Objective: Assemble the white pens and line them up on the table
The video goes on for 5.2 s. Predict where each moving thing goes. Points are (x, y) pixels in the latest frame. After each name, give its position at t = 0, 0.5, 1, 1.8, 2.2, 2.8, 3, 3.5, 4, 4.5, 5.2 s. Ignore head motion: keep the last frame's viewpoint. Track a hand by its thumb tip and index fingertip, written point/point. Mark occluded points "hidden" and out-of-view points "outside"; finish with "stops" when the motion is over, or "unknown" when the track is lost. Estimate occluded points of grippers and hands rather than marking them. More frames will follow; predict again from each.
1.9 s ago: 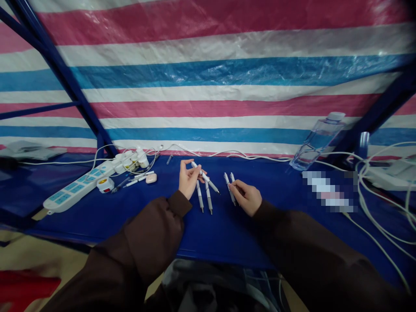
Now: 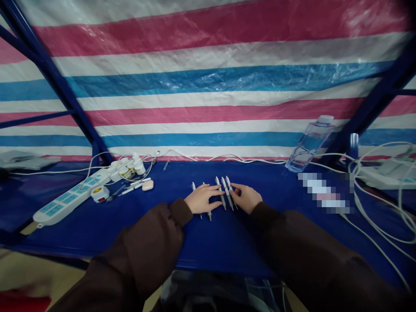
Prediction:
white pen with grey grip: (209, 212) (209, 212) (209, 212) (209, 212) (209, 212) (209, 212) (209, 212) (209, 212) (207, 203) (205, 200) (213, 191)
left hand: (222, 204)/(227, 193) (226, 209)/(228, 193) (228, 209)/(229, 193) (229, 214)/(230, 192) (228, 214)/(228, 190) (225, 213)/(227, 192) (226, 214)/(228, 193) (227, 215)/(228, 192) (207, 188)/(198, 193) (207, 192)/(201, 196) (215, 192)/(217, 191)
right hand: (230, 191)/(229, 185) (231, 191)/(229, 185) (231, 192)/(229, 186) (229, 193)/(229, 187) (230, 192)/(229, 186) (230, 192)/(229, 186) (230, 192)/(229, 186) (230, 192)/(228, 186) (231, 190)/(230, 185) (231, 191)/(230, 186) (230, 189)/(222, 181)

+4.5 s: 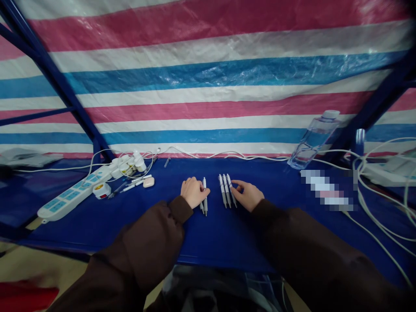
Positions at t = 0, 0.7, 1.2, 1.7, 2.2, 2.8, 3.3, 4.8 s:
white pen with grey grip: (205, 198) (214, 188) (218, 181) (219, 181) (219, 184) (220, 183) (218, 180) (219, 184)
left hand: (207, 189)/(202, 193) (216, 189)/(218, 188) (212, 182)/(212, 180) (213, 182)/(213, 184) (213, 183)/(212, 185) (213, 182)/(211, 184) (211, 181)/(210, 183) (215, 184)/(209, 189)
right hand: (232, 188)/(231, 183) (231, 186)/(222, 178) (234, 183)/(226, 179) (235, 183)/(227, 178) (231, 183)/(227, 183) (233, 180)/(234, 190) (231, 184)/(227, 180) (233, 185)/(227, 182)

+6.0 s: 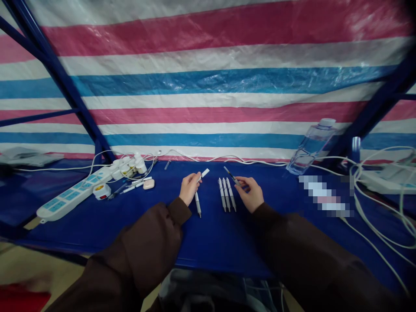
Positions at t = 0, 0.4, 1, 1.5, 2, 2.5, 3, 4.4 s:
white pen with grey grip: (204, 174) (196, 176) (196, 176) (207, 177) (210, 179) (215, 180) stops
left hand: (201, 172)/(201, 183) (195, 173)/(200, 178) (196, 172)/(200, 178) (208, 180)/(205, 178) stops

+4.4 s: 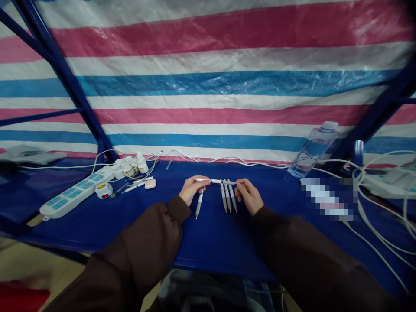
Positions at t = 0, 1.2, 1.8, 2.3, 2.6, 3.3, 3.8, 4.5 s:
white pen with grey grip: (216, 181) (218, 185) (216, 183) (209, 180) (203, 185) (206, 182) (207, 189) (210, 186)
left hand: (211, 181)/(210, 180) (214, 186)/(213, 183) (212, 183)/(211, 180) (204, 173)/(199, 165) (202, 172)/(198, 167) (202, 171)/(196, 163) (204, 172)/(200, 168) (207, 173)/(202, 166)
right hand: (237, 183)/(237, 186) (237, 179)/(243, 196) (234, 182)/(241, 194) (236, 180)/(243, 193) (237, 180)/(243, 193) (236, 181)/(242, 194) (234, 185)/(240, 197) (221, 206)/(228, 211)

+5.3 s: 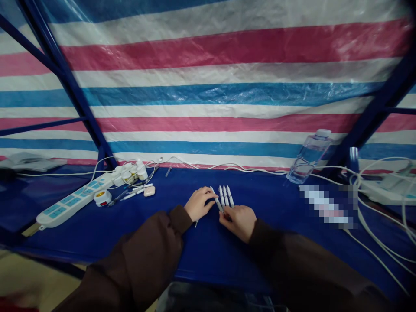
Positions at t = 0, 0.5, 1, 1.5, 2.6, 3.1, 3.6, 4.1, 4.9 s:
white pen with grey grip: (196, 223) (196, 223) (196, 223) (198, 208) (224, 194) (219, 190) (220, 192) stops
left hand: (215, 201)/(220, 197) (215, 205)/(220, 199) (214, 204)/(220, 197) (204, 197)/(201, 187) (213, 202)/(220, 202) (212, 191)/(211, 189) (214, 193)/(210, 193) (213, 192)/(208, 193) (211, 189)/(206, 195)
right hand: (222, 212)/(229, 218) (219, 217)/(226, 222) (219, 214)/(226, 221) (227, 201)/(231, 213) (238, 196)/(233, 182) (236, 196)/(228, 189) (236, 194)/(228, 191) (236, 196)/(227, 191) (228, 199)/(229, 195)

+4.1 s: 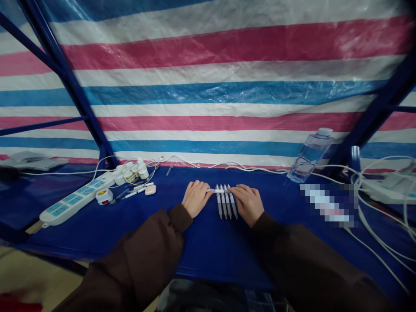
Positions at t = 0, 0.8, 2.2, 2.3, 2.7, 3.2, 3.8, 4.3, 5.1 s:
white pen with grey grip: (220, 191) (220, 193) (217, 197) (217, 197) (217, 197) (219, 196) (214, 194) (200, 185) (207, 184)
left hand: (214, 191)/(209, 192) (212, 188)/(207, 194) (210, 187)/(204, 197) (210, 187)/(204, 199) (213, 188)/(203, 204) (217, 198)/(214, 198) (209, 188)/(204, 199) (200, 181)/(204, 187) (206, 182)/(203, 187)
right hand: (237, 195)/(227, 190) (229, 198)/(230, 194) (232, 198)/(227, 197) (233, 197)/(226, 194) (234, 198)/(226, 196) (235, 197)/(230, 196) (241, 197)/(237, 198) (235, 191)/(237, 188) (235, 191)/(237, 188)

